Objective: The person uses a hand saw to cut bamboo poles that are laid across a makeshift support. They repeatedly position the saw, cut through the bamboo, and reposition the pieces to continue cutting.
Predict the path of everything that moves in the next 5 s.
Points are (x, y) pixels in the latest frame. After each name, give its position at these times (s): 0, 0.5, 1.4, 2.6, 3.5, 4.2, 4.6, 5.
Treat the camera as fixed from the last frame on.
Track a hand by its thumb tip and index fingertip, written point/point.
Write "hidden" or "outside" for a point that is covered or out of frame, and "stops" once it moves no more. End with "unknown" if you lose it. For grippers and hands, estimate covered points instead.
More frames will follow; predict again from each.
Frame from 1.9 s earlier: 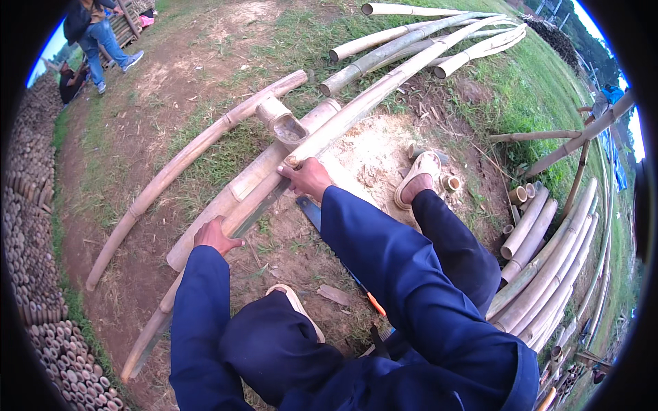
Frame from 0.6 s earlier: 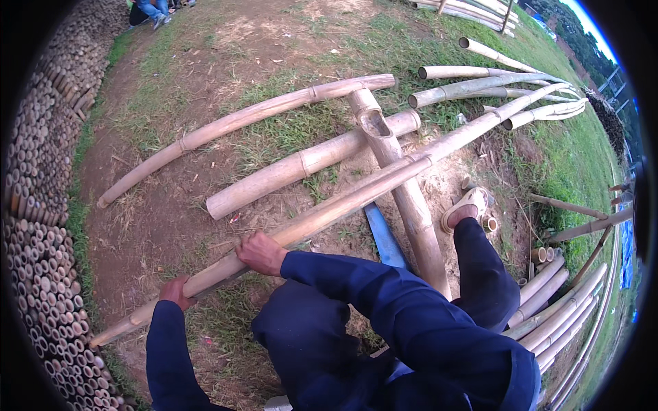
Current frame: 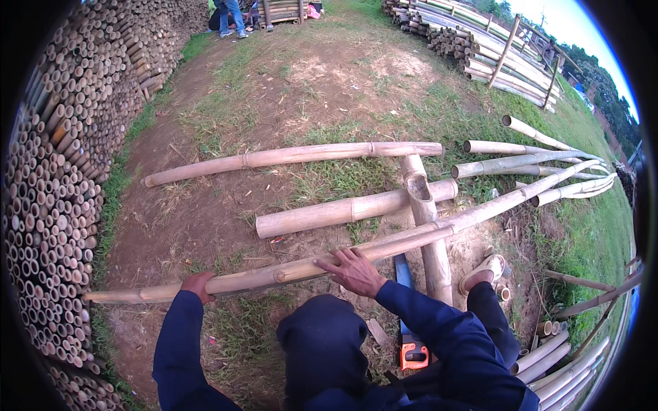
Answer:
hand saw with orange handle: (409, 324) (409, 324) (409, 324) (409, 313) (414, 314) (461, 354) (525, 342) (528, 316)
left hand: (215, 300)/(213, 277) (213, 299)/(210, 269) (333, 281)/(325, 238) (326, 276)/(320, 247) (333, 268)/(332, 255) (297, 278)/(298, 254) (284, 266)/(282, 252) (282, 257)/(281, 246)
right hand: (329, 275)/(315, 260) (344, 269)/(326, 256) (342, 268)/(331, 256) (404, 368)/(404, 361) (408, 368)/(410, 359) (488, 407)/(490, 401) outside (536, 395)/(539, 388)

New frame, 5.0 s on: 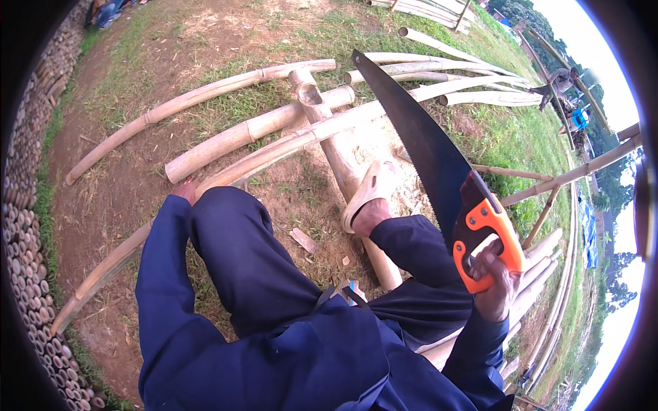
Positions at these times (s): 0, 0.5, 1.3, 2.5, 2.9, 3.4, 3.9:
hand saw with orange handle: (442, 175) (348, 112) (348, 152) (336, 135) (333, 133) (347, 164) (361, 175)
long bamboo pole: (329, 127) (327, 131) (347, 118) (356, 114) (359, 112) (361, 107) (366, 109)
left hand: (196, 195)/(192, 186) (195, 223)/(193, 200) (194, 217)/(190, 195) (197, 219)/(192, 197) (203, 168)/(194, 152) (265, 179)/(259, 156) (267, 179)/(261, 156)
right hand: (487, 254)/(488, 248) (397, 163)/(397, 153) (374, 202)/(373, 198) (356, 187)/(356, 183) (349, 179)/(348, 176) (359, 205)/(357, 199) (372, 218)/(369, 209)

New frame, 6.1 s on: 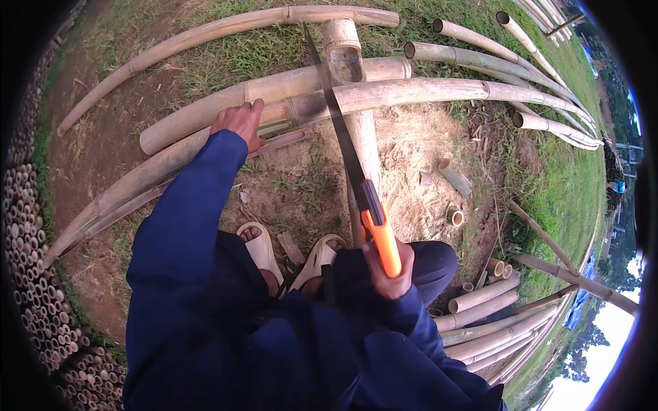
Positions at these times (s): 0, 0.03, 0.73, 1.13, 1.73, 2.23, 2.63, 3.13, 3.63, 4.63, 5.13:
hand saw with orange handle: (356, 173) (349, 146) (343, 171) (333, 134) (360, 201) (370, 216) (361, 203) (359, 206) (362, 214) (363, 201) (362, 193)
long bamboo pole: (386, 94) (388, 94) (400, 82) (416, 86) (393, 83) (394, 87) (392, 81) (418, 79) (426, 81) (400, 82) (395, 81)
right hand: (363, 237)/(365, 222) (358, 223)/(360, 212) (351, 242)/(355, 229) (340, 195)/(345, 193) (370, 278)/(371, 264) (378, 282)/(381, 270) (368, 270)/(372, 249) (367, 279)/(371, 261) (372, 288)/(375, 270) (370, 270)/(374, 251) (369, 261)/(375, 240)

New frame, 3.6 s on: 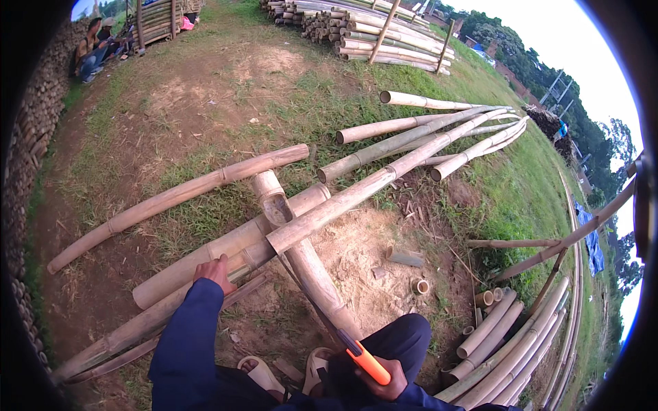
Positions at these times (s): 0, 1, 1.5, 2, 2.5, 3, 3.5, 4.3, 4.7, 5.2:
hand saw with orange handle: (329, 324) (317, 312) (313, 307) (310, 309) (311, 307) (305, 300) (305, 297) (420, 288) (383, 280) (343, 294)
long bamboo pole: (337, 204) (314, 218) (310, 219) (309, 221) (309, 221) (310, 220) (312, 220) (330, 209) stops
split bamboo section: hidden hidden hidden hidden hidden hidden hidden (181, 329) (186, 342) (178, 353)
left hand: (233, 287)/(222, 261) (232, 288)/(221, 263) (232, 286)/(221, 262) (232, 287)/(222, 264) (234, 287)/(224, 264) (233, 286)/(223, 256) (235, 285)/(225, 261) (248, 308)/(238, 282) (253, 319)/(247, 293) (148, 308)/(143, 301)
right hand: (358, 371)/(354, 358) (351, 359)/(348, 345) (347, 354)/(344, 338) (346, 354)/(343, 337) (345, 352)/(343, 344) (340, 345)/(337, 334) (340, 338)/(338, 331) (430, 333)/(433, 324) (412, 335)/(412, 326) (285, 318)/(271, 294)

